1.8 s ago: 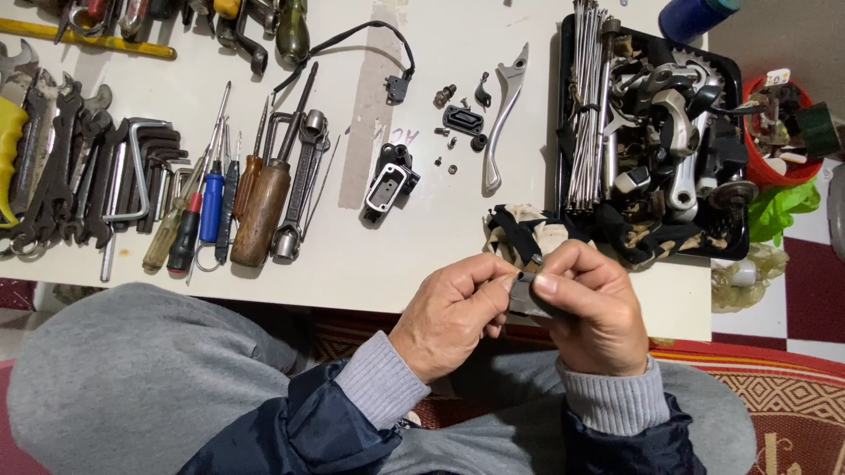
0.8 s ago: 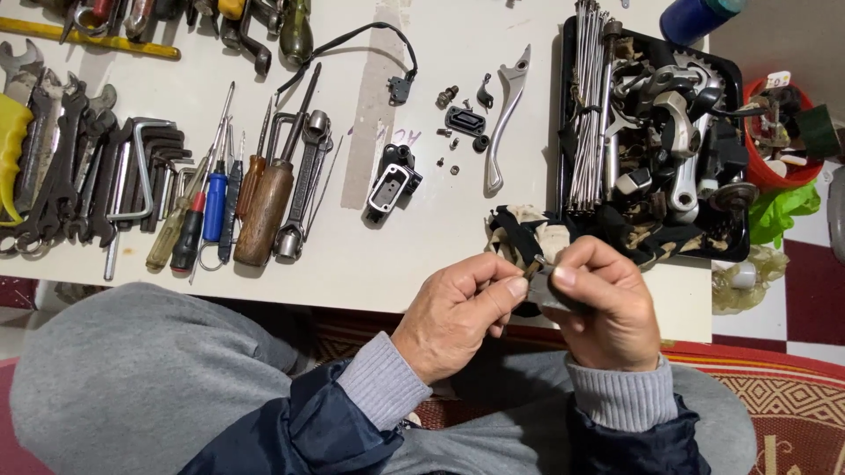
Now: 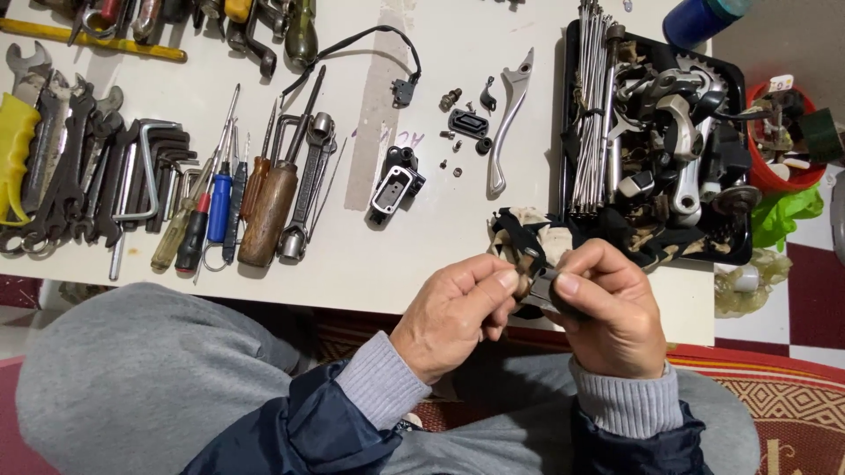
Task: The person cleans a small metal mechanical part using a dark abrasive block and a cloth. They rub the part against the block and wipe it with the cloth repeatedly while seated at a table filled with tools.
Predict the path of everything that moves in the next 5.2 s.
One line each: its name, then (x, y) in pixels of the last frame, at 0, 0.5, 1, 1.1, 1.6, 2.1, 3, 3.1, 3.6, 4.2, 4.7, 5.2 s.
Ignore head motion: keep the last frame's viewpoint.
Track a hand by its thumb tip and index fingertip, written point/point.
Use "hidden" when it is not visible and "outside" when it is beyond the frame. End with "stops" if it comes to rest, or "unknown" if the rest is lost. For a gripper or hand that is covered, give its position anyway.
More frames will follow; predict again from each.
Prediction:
dark grey abrasive piece: (543, 290) (540, 266) (541, 273) (552, 272) (524, 291) (536, 291) (539, 294) (528, 303) (532, 300) (556, 297) (530, 288) (528, 290)
small brass-coloured metal part: (524, 277) (516, 275) (512, 256) (511, 256) (520, 271) (528, 272) (532, 272) (532, 272) (531, 272) stops
left hand: (512, 273)/(524, 294) (502, 267)/(518, 283) (496, 265)/(522, 281) (496, 265)/(519, 283) (508, 273)/(522, 299) (514, 276)/(522, 305) stops
right hand: (562, 279)/(569, 280) (552, 262)/(566, 259) (562, 267)/(570, 267) (574, 263)/(580, 265) (540, 276)/(545, 280) (555, 273)/(560, 277) (556, 276)/(560, 280) (543, 285)/(549, 289) (548, 281)/(555, 284) (574, 287)/(577, 281) (547, 278)/(544, 254) (549, 275)/(552, 270)

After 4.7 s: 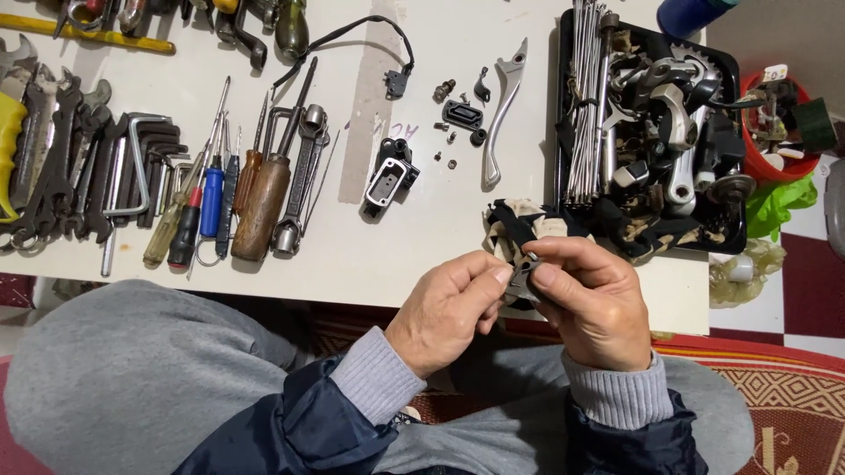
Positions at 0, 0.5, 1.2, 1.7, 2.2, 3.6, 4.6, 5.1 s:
dark grey abrasive piece: (526, 281) (524, 283) (525, 298) (532, 299) (546, 293) (542, 281) (533, 296) (531, 297)
small brass-coloured metal part: (518, 264) (520, 263) (529, 266) stops
right hand: (542, 271)/(539, 247) (545, 267)/(547, 263) (541, 279)/(545, 278) (547, 280)/(555, 281) (560, 274)/(567, 275) (562, 261)/(567, 260) (551, 279)/(558, 278) (547, 280)/(553, 282)

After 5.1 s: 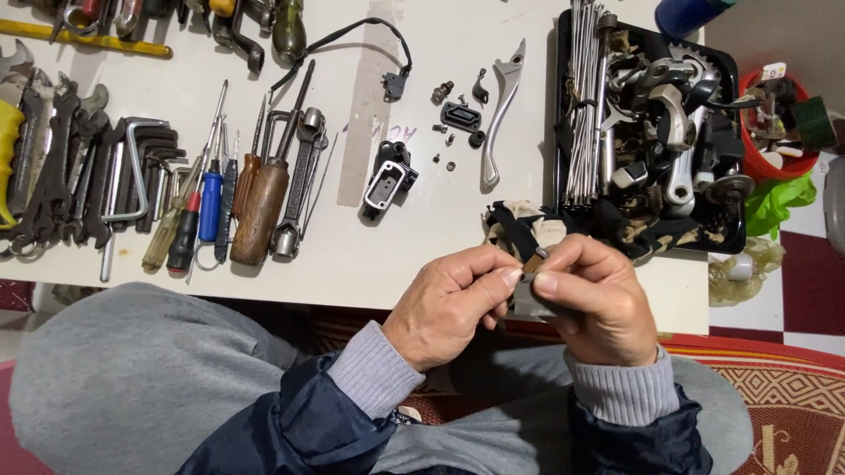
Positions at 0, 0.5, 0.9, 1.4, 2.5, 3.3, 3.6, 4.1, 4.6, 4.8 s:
dark grey abrasive piece: (529, 297) (539, 285) (531, 280) (535, 280) (528, 290) (528, 294) (529, 294) (528, 296) (545, 282) (537, 282)
left hand: (511, 271)/(522, 289) (512, 275)/(520, 290) (514, 271)/(522, 284) (514, 272)/(523, 283) (511, 266)/(522, 287) (510, 268)/(520, 291) (512, 271)/(520, 290) (508, 272)/(520, 285) (508, 270)/(517, 298) (510, 271)/(512, 305)
right hand: (545, 280)/(551, 281) (558, 268)/(565, 270) (550, 263)/(555, 267) (554, 263)/(560, 267) (549, 271)/(555, 273) (543, 279)/(551, 280) (544, 280)/(553, 281) (542, 280)/(548, 279) (563, 272)/(554, 238) (557, 269)/(552, 244)

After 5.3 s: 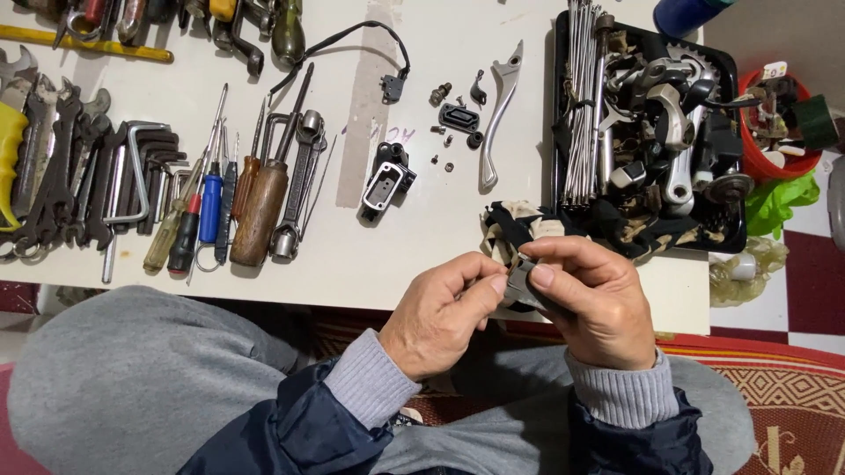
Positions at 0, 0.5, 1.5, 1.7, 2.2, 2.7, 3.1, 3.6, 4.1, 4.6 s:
right hand: (537, 271)/(532, 250) (532, 269)/(534, 262) (527, 275)/(533, 277) (543, 271)/(546, 272) (540, 272)/(546, 274) (539, 277)/(544, 278) (549, 272)/(556, 274) (550, 268)/(556, 269) (538, 265)/(545, 267) (534, 262)/(540, 266)

